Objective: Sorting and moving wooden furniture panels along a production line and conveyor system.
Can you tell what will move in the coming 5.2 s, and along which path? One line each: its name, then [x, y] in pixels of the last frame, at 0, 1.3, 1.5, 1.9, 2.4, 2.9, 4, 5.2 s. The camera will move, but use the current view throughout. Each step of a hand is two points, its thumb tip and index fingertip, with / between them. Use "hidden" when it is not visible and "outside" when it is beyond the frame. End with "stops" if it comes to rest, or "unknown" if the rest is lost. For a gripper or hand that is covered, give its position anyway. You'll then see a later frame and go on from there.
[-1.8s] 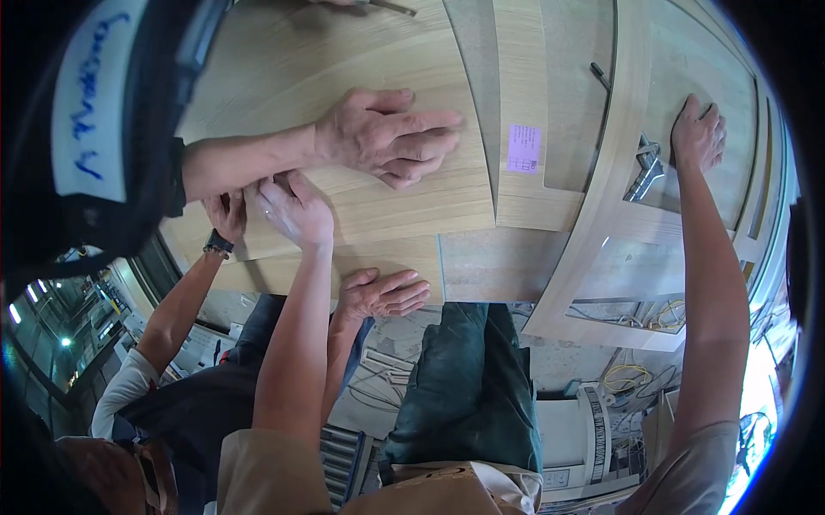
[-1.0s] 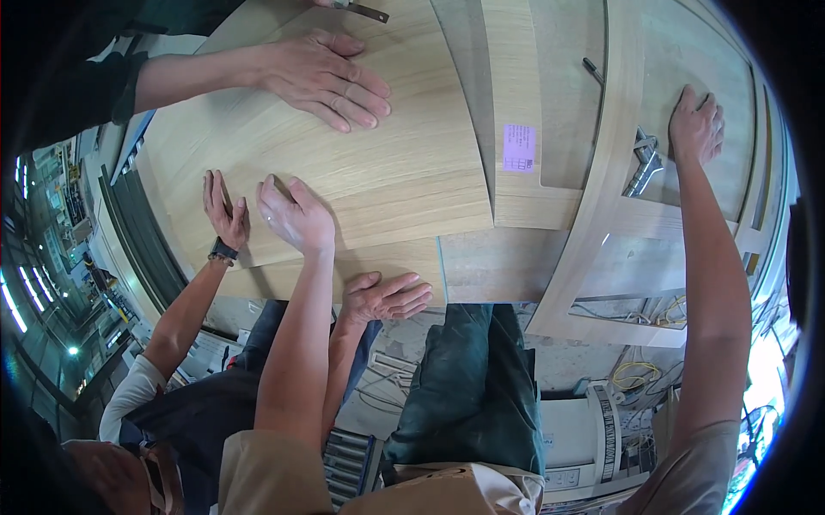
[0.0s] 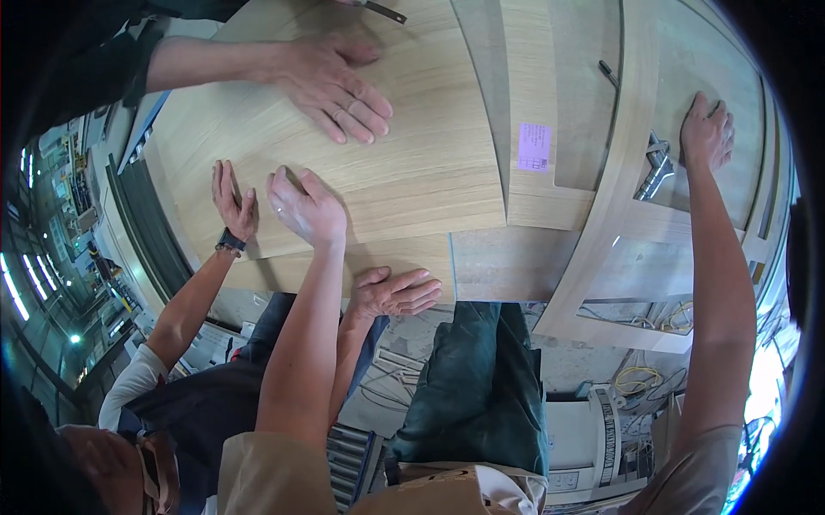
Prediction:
left hand: [305, 173]/[282, 170] [313, 172]/[287, 169] [314, 172]/[288, 168] [310, 172]/[285, 169] [312, 172]/[286, 169] [312, 171]/[286, 168] [436, 329]/[394, 299] [372, 436]/[362, 413]

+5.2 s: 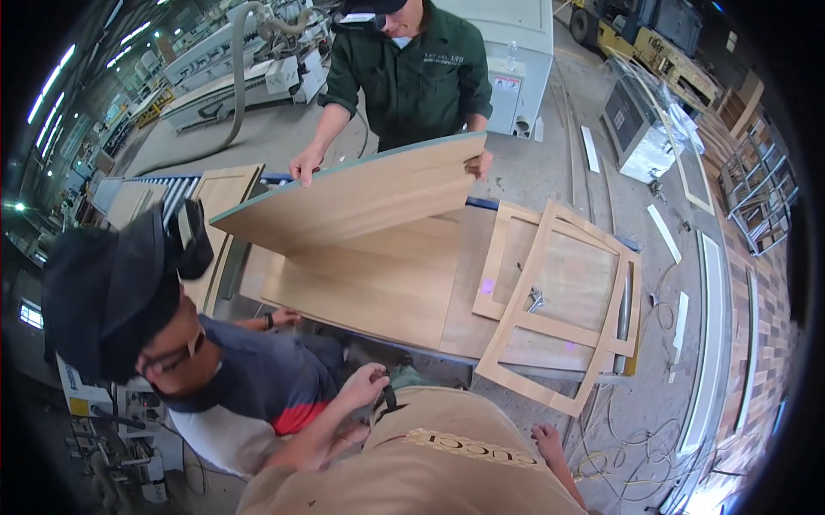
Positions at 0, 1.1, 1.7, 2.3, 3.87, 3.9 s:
left hand: [387, 381]/[383, 370] [401, 466]/[427, 428] [400, 470]/[431, 431] [398, 475]/[423, 433] [379, 381]/[370, 350] [374, 369]/[363, 342]
right hand: [534, 430]/[534, 429] [520, 465]/[514, 444] [516, 473]/[513, 451] [511, 476]/[509, 450] [500, 470]/[495, 458] [498, 473]/[494, 460]

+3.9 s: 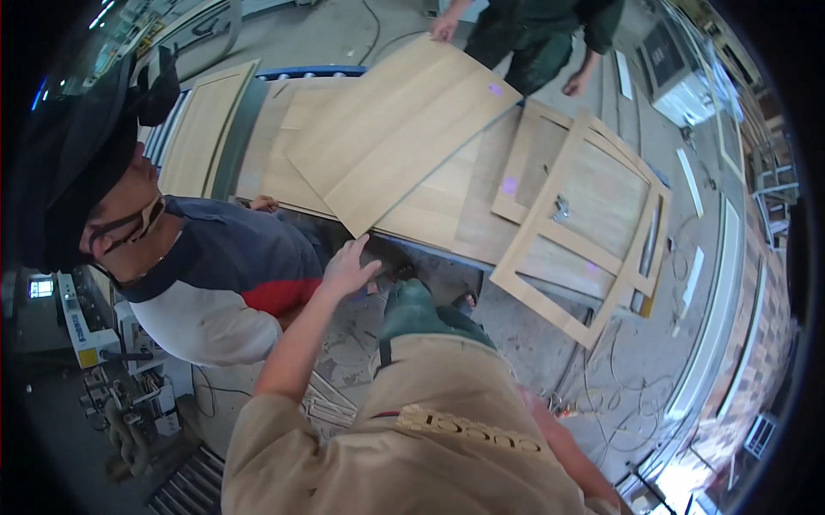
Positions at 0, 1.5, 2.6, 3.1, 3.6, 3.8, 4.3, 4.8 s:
light wood panel with teal edges: [397, 127] [400, 116] [393, 52] [412, 63] [413, 65] [394, 59] [369, 74] [380, 67]
left hand: [382, 270]/[371, 237] [384, 244]/[390, 201] [374, 127]/[363, 75] [384, 104]/[357, 57] [385, 108]/[360, 57] [383, 118]/[362, 66] [365, 168]/[362, 158] [373, 214]/[373, 206]
right hand: [510, 406]/[507, 390] [400, 195]/[409, 198] [394, 9]/[379, 16] [393, 20]/[404, 7] [376, 9]/outside [372, 25]/[383, 8] [434, 229]/[444, 218] [498, 357]/[503, 352]

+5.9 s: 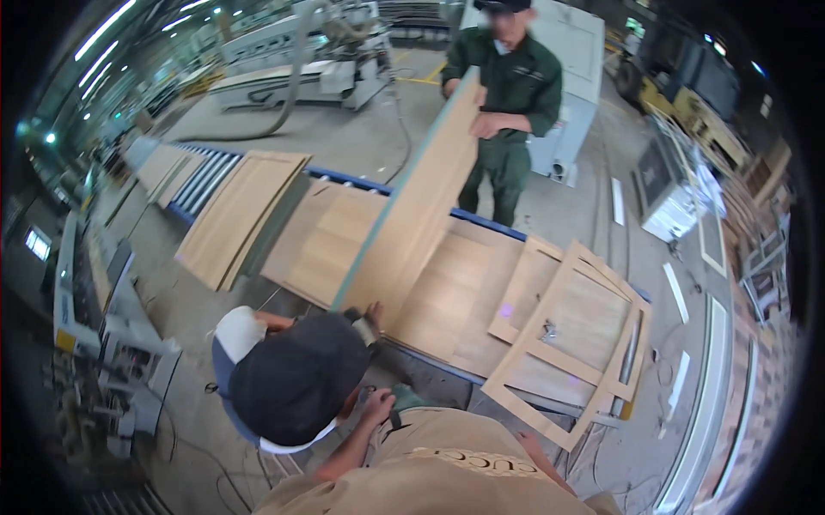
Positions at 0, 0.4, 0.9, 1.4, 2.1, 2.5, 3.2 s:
left hand: [395, 396]/[393, 390] [379, 402]/[378, 402] [381, 399]/[379, 400] [381, 403]/[379, 403] [379, 398]/[379, 400] [378, 398]/[378, 399] [374, 393]/[375, 397]
right hand: [515, 435]/[513, 437] [514, 438]/[511, 441] [514, 446]/[511, 449] [517, 444]/[512, 446] [516, 447]/[511, 449] [514, 446]/[508, 449] [506, 447]/[503, 451]

